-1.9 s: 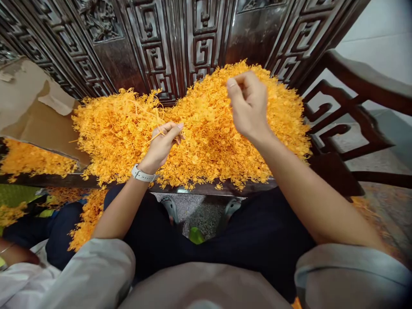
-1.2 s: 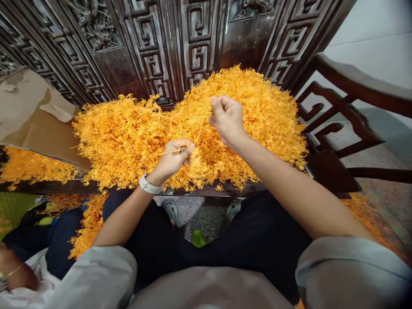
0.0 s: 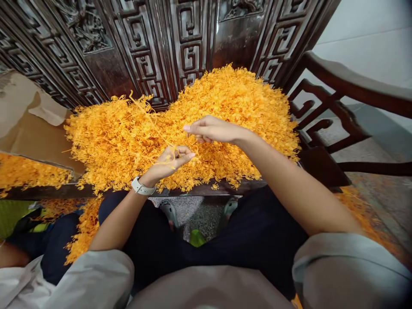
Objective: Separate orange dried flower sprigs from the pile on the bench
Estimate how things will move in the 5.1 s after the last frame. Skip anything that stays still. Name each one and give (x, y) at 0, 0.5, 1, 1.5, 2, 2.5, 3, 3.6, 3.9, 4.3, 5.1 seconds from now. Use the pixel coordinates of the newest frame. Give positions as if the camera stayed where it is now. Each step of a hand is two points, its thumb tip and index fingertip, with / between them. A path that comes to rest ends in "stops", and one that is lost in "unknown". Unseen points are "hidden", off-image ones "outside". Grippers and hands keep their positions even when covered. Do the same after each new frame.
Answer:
orange dried flower sprig: (175, 154) (180, 146) (180, 153) (185, 143) (192, 133) (170, 129) (178, 141) (170, 132) (181, 132) (179, 84) (175, 93)
left hand: (197, 157)/(191, 163) (188, 148)/(186, 154) (195, 151)/(192, 157) (196, 142)/(192, 149) (199, 135)/(193, 141) (188, 122)/(185, 133) (188, 126)/(180, 131) (179, 121)/(173, 123) (191, 120)/(189, 120) (199, 129)/(193, 130) (194, 102)/(185, 113)
right hand: (182, 129)/(202, 137) (204, 94)/(210, 108) (198, 107)/(201, 119) (199, 93)/(207, 112) (215, 76)/(215, 94) (205, 100)/(209, 115) (184, 148)/(200, 154) (190, 128)/(196, 119) (190, 129)/(197, 133) (196, 118)/(202, 118) (176, 87)/(191, 107)

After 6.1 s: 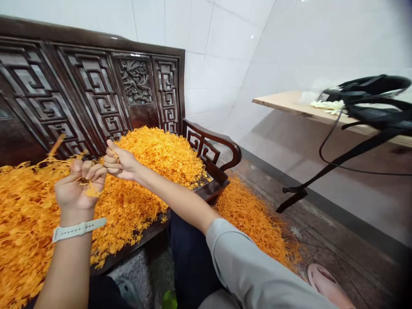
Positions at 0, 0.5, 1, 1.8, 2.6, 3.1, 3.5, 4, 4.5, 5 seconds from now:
orange dried flower sprig: (77, 163) (90, 133) (124, 129) (92, 147) (70, 167) (92, 167) (121, 160) (111, 154) (154, 176) (186, 159)
left hand: (84, 168)/(76, 172) (115, 132)/(118, 134) (129, 135)/(131, 136) (107, 154)/(107, 155) (78, 155)/(80, 160) (109, 155)/(100, 160) (133, 162)/(129, 162) (125, 166)/(129, 164) (145, 181)/(154, 177) (161, 187)/(169, 182)
right hand: (105, 142)/(115, 157) (139, 133)/(143, 141) (132, 133)/(127, 145) (114, 151)/(121, 161) (130, 137)/(132, 144) (114, 219)/(126, 225) (130, 178)/(136, 183) (150, 168)/(135, 179) (158, 168)/(160, 164) (182, 173)/(185, 176)

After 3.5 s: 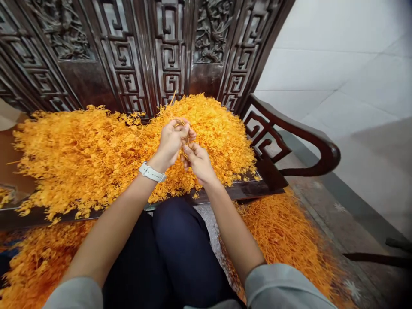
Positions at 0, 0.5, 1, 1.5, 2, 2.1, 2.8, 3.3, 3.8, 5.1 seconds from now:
orange dried flower sprig: (178, 120) (167, 111) (203, 150) (257, 143) outside hidden hidden hidden hidden hidden
orange dried flower sprig: hidden hidden hidden hidden hidden hidden (135, 132) (173, 76) (180, 127) (185, 163)
left hand: (189, 126)/(186, 124) (176, 129)/(180, 128) (191, 151)/(201, 151) (208, 165)/(219, 162) (206, 163)/(209, 150) (197, 154)/(199, 146) (144, 140)/(126, 127) (134, 141)/(126, 133) (176, 126)/(183, 123) (194, 146)/(180, 156)
right hand: (184, 143)/(185, 150) (215, 138)/(194, 146) (215, 142)/(215, 139) (245, 158)/(244, 163) (314, 189)/(316, 189) (277, 181)/(272, 184) (132, 121)/(137, 125) (178, 64)/(188, 89) (185, 124)/(188, 126) (226, 90)/(217, 112)

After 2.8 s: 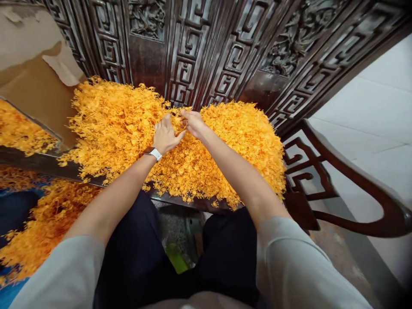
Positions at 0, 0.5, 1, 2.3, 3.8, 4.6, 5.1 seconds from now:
orange dried flower sprig: (178, 120) (260, 74) (247, 132) (243, 172) (204, 168) (215, 183) (207, 182)
left hand: (185, 131)/(172, 113) (174, 129)/(167, 118) (245, 130)/(245, 128) (262, 158)/(236, 162) (224, 164)/(216, 154) (246, 171)/(244, 170) (238, 175)/(240, 165)
right hand: (179, 108)/(182, 114) (274, 63)/(269, 93) (263, 132)/(256, 134) (316, 107)/(283, 128) (261, 113)/(257, 114) (277, 109)/(251, 129) (347, 115)/(292, 121)

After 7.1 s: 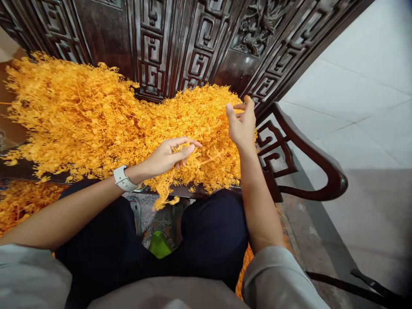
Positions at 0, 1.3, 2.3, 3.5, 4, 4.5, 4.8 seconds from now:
orange dried flower sprig: (179, 170) (167, 146) (177, 141) (135, 102) (158, 117) (177, 138) (171, 134)
left hand: (197, 151)/(201, 150) (178, 120)/(169, 127) (185, 135)/(178, 132) (142, 100)/(130, 96) (148, 94)/(148, 99) (172, 109)/(166, 115) (171, 106)/(163, 110)
right hand: (231, 102)/(233, 91) (219, 106)/(218, 106) (204, 105)/(207, 113) (265, 194)/(221, 191) (165, 136)/(173, 117) (183, 132)/(188, 127) (193, 117)/(193, 123)

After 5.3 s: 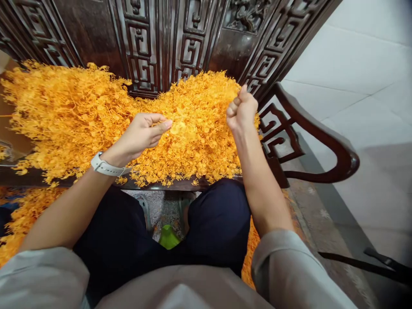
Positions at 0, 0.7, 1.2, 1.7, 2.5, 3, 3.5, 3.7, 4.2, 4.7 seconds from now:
orange dried flower sprig: (174, 127) (175, 96) (185, 117) (158, 124) (178, 132) (162, 130) (155, 125) (150, 120) (124, 94) (143, 93)
left hand: (177, 126)/(167, 133) (182, 115)/(171, 117) (184, 121)/(180, 126) (156, 120)/(153, 128) (171, 117)/(167, 129) (162, 108)/(168, 117) (161, 108)/(159, 118) (152, 101)/(149, 113) (115, 82)/(121, 99) (137, 86)/(144, 102)
right hand: (245, 81)/(229, 99) (188, 93)/(184, 107) (201, 75)/(202, 104) unknown

